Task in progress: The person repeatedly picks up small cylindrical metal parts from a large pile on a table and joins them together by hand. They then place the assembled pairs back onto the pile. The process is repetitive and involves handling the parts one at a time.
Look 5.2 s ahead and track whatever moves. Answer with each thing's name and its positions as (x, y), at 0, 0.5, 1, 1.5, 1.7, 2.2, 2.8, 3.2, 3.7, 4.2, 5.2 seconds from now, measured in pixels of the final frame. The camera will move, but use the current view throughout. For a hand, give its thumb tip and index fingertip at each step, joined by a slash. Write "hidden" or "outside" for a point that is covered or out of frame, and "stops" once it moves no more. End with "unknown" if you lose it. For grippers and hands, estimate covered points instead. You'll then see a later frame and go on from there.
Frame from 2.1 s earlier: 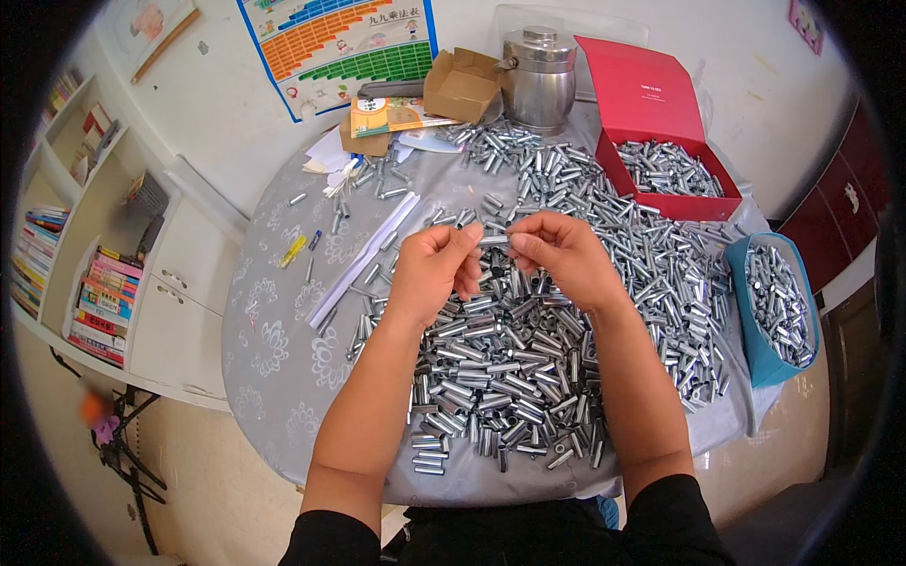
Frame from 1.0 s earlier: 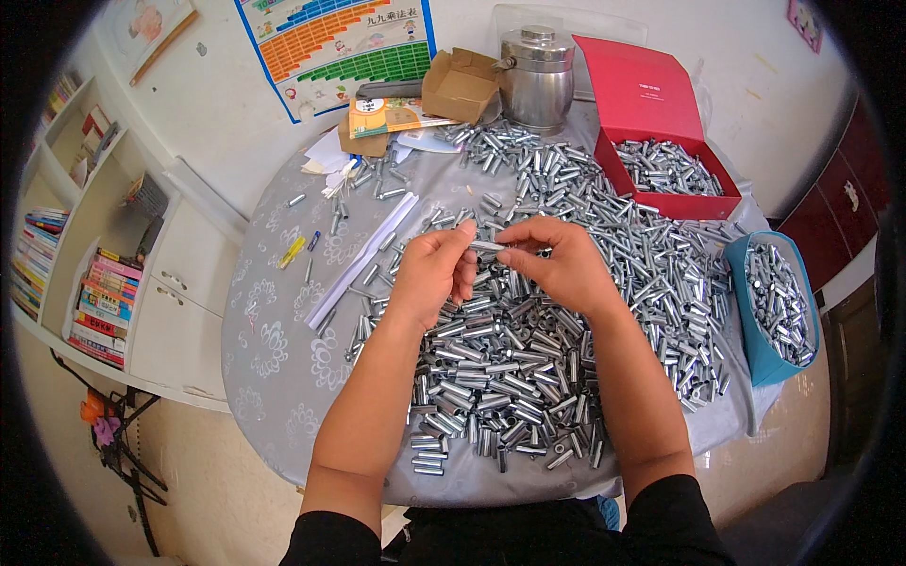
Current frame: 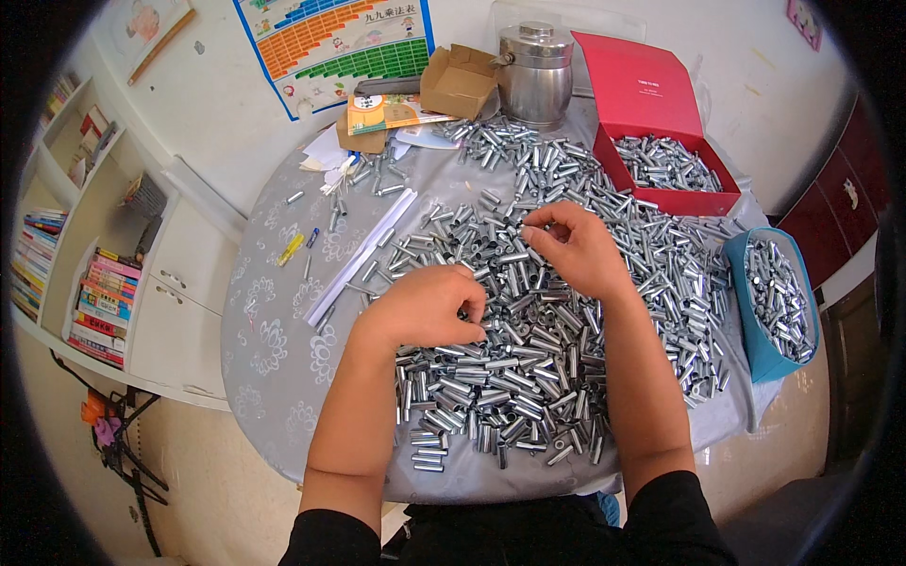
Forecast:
silver cylindrical metal part: hidden (474, 281) (488, 241) (491, 229) (492, 229) (490, 229) (491, 233) (488, 231) (487, 232) (486, 236) hidden
left hand: (474, 335)/(468, 321) (475, 297)/(467, 285) (481, 251)/(482, 232) (472, 235)/(477, 227) stops
right hand: (529, 235)/(533, 226) (525, 229)/(530, 237) (512, 233)/(510, 257) (509, 237)/(505, 239) (510, 232)/(507, 232) (514, 227)/(506, 216) (510, 244)/(502, 231) (513, 221)/(506, 213) (509, 241)/(506, 228) (508, 241)/(509, 221) (539, 217)/(537, 219)

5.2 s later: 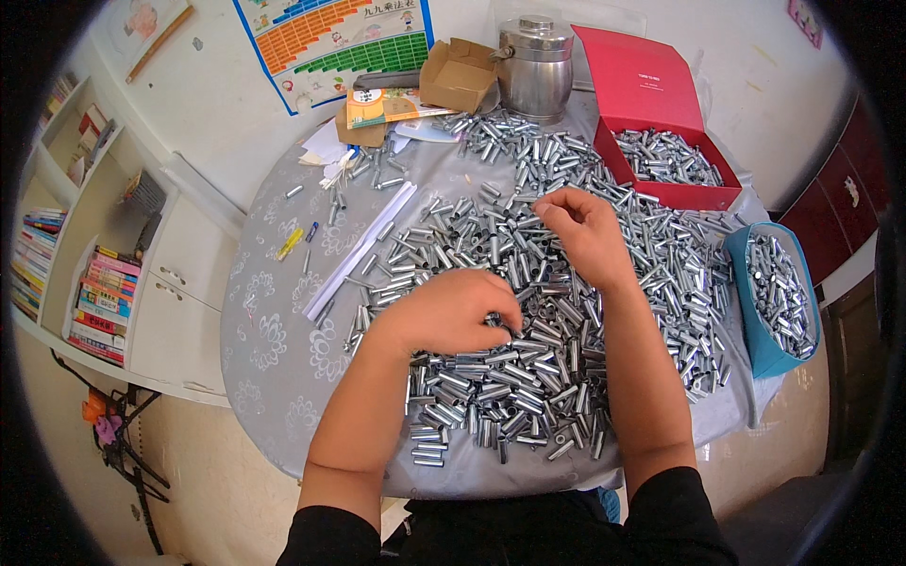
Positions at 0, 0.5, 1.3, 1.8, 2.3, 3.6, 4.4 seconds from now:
silver cylindrical metal part: hidden (534, 306) (492, 234) (497, 224) (498, 220) (494, 226) (495, 229)
left hand: (506, 341)/(508, 329) (514, 314)/(519, 297) (473, 238)/(474, 224) (477, 233)/(480, 215) (474, 215)/(481, 228) (469, 221)/(472, 252) (472, 224)/(472, 252)
right hand: (542, 210)/(540, 212) (543, 203)/(541, 210) (515, 231)/(511, 226) (518, 224)/(515, 239) (518, 224)/(511, 223) stops

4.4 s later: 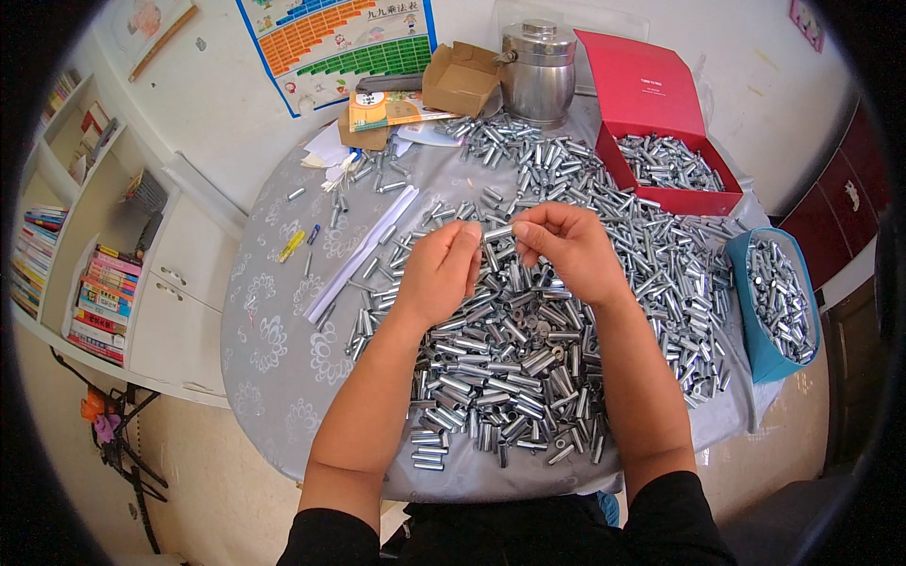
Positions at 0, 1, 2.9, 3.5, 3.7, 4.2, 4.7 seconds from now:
silver cylindrical metal part: hidden hidden hidden (473, 344) (475, 344) (511, 248) (516, 226)
left hand: (475, 228)/(475, 256) (470, 224)/(473, 258) (493, 249)/(485, 239) (454, 344)/(456, 326) (458, 352)/(459, 336) (507, 261)/(502, 243) (501, 239)/(496, 227)
right hand: (520, 228)/(514, 231) (522, 225)/(517, 230) (519, 225)/(516, 232) (543, 211)/(539, 222) (545, 209)/(538, 222) (519, 231)/(524, 258) (534, 205)/(536, 247)

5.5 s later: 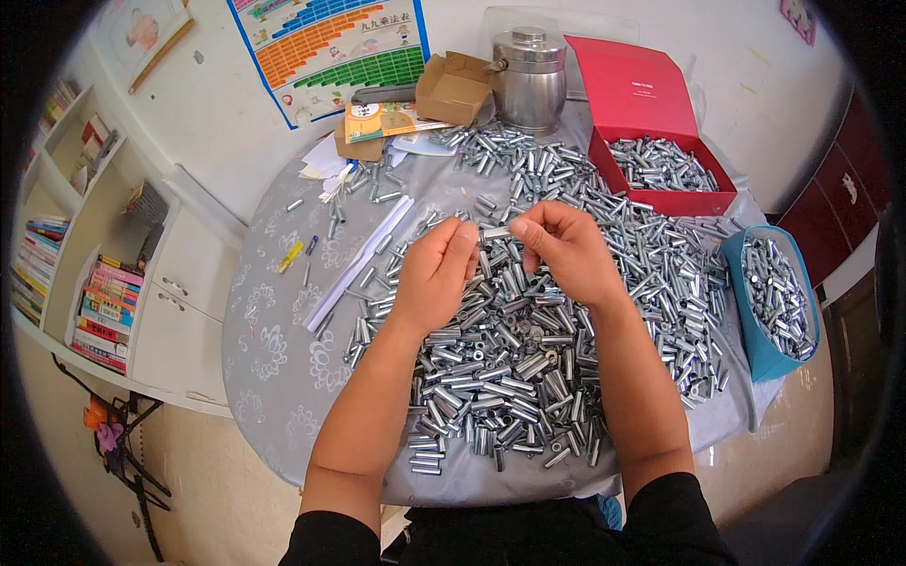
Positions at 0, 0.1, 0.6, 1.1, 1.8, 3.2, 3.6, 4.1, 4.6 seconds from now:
left hand: (470, 227)/(474, 252) (470, 226)/(473, 251) (470, 228)/(473, 255) (471, 228)/(471, 259) (474, 225)/(476, 257) (477, 234)/(475, 248) (476, 238)/(478, 228) (471, 248)/(471, 251) (465, 233)/(453, 253)
right hand: (514, 227)/(517, 239) (515, 226)/(519, 237) (514, 225)/(519, 240) (514, 224)/(518, 241) (516, 218)/(521, 237) (521, 215)/(527, 238) (525, 212)/(530, 235) (538, 214)/(539, 228) (557, 203)/(550, 226)

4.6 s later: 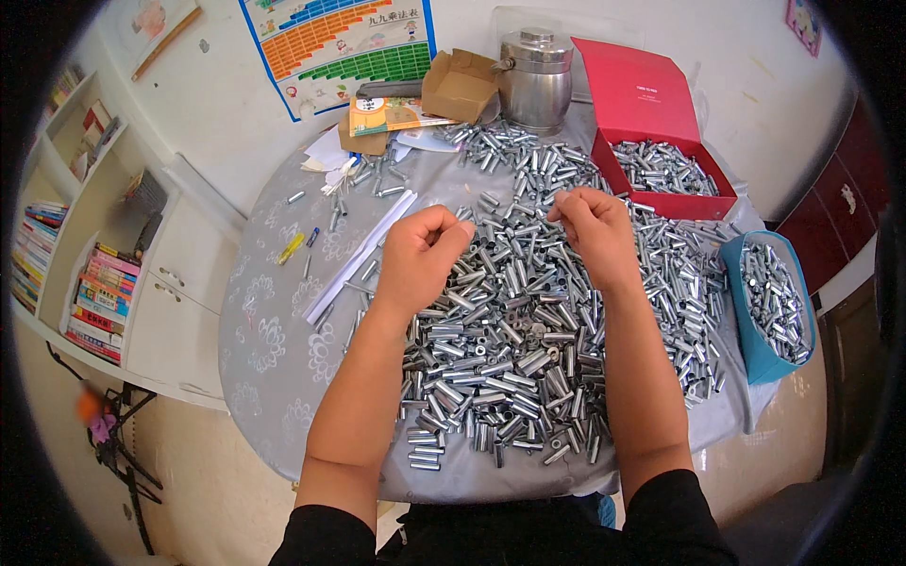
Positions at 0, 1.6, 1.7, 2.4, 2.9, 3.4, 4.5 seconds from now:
handful of silver metal parts: (551, 181) (551, 181) (551, 181) (538, 180) (528, 175) (518, 174) (500, 173)
left hand: (468, 228)/(455, 248) (512, 187)/(497, 185) (516, 188)/(496, 183) (536, 205)/(510, 169) (533, 198)/(514, 176) (523, 197)/(514, 166) (504, 184)/(503, 163)
right hand: (559, 201)/(551, 224) (573, 161)/(572, 161) (572, 160)/(572, 153) (564, 196)/(553, 146) (549, 187)/(545, 149) (533, 188)/(531, 162) (505, 170)/(500, 156)

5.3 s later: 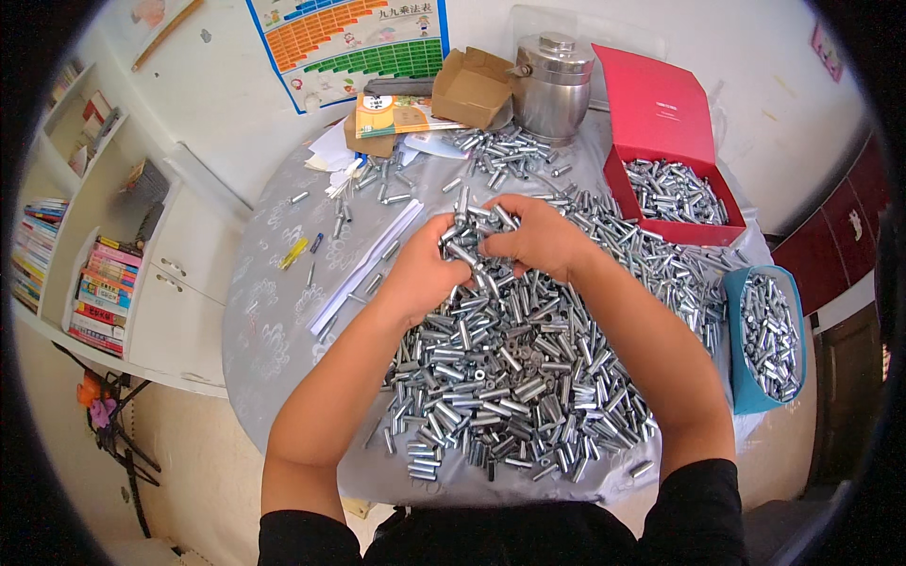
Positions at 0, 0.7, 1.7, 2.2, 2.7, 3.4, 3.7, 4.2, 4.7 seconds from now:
handful of silver metal parts: (474, 235) (491, 314) stops
silver cylindrical metal part: hidden hidden hidden (473, 262) (496, 233) (501, 241) (500, 247) (499, 252) (497, 263)
left hand: (474, 266)/(476, 229) (478, 357)/(483, 308) (437, 310)/(455, 291) (460, 277)/(463, 260) (486, 246)/(490, 229) (488, 245)/(492, 235) (488, 256)/(492, 239) (484, 265)/(489, 248) (482, 275)/(485, 260)
right hand: (484, 251)/(480, 221) (509, 345)/(508, 304) (554, 291)/(539, 275) (531, 248)/(522, 251) (519, 223)/(520, 254) (521, 238)/(517, 247) (523, 243)/(519, 253) (524, 250)/(517, 257) (521, 259)/(515, 255)

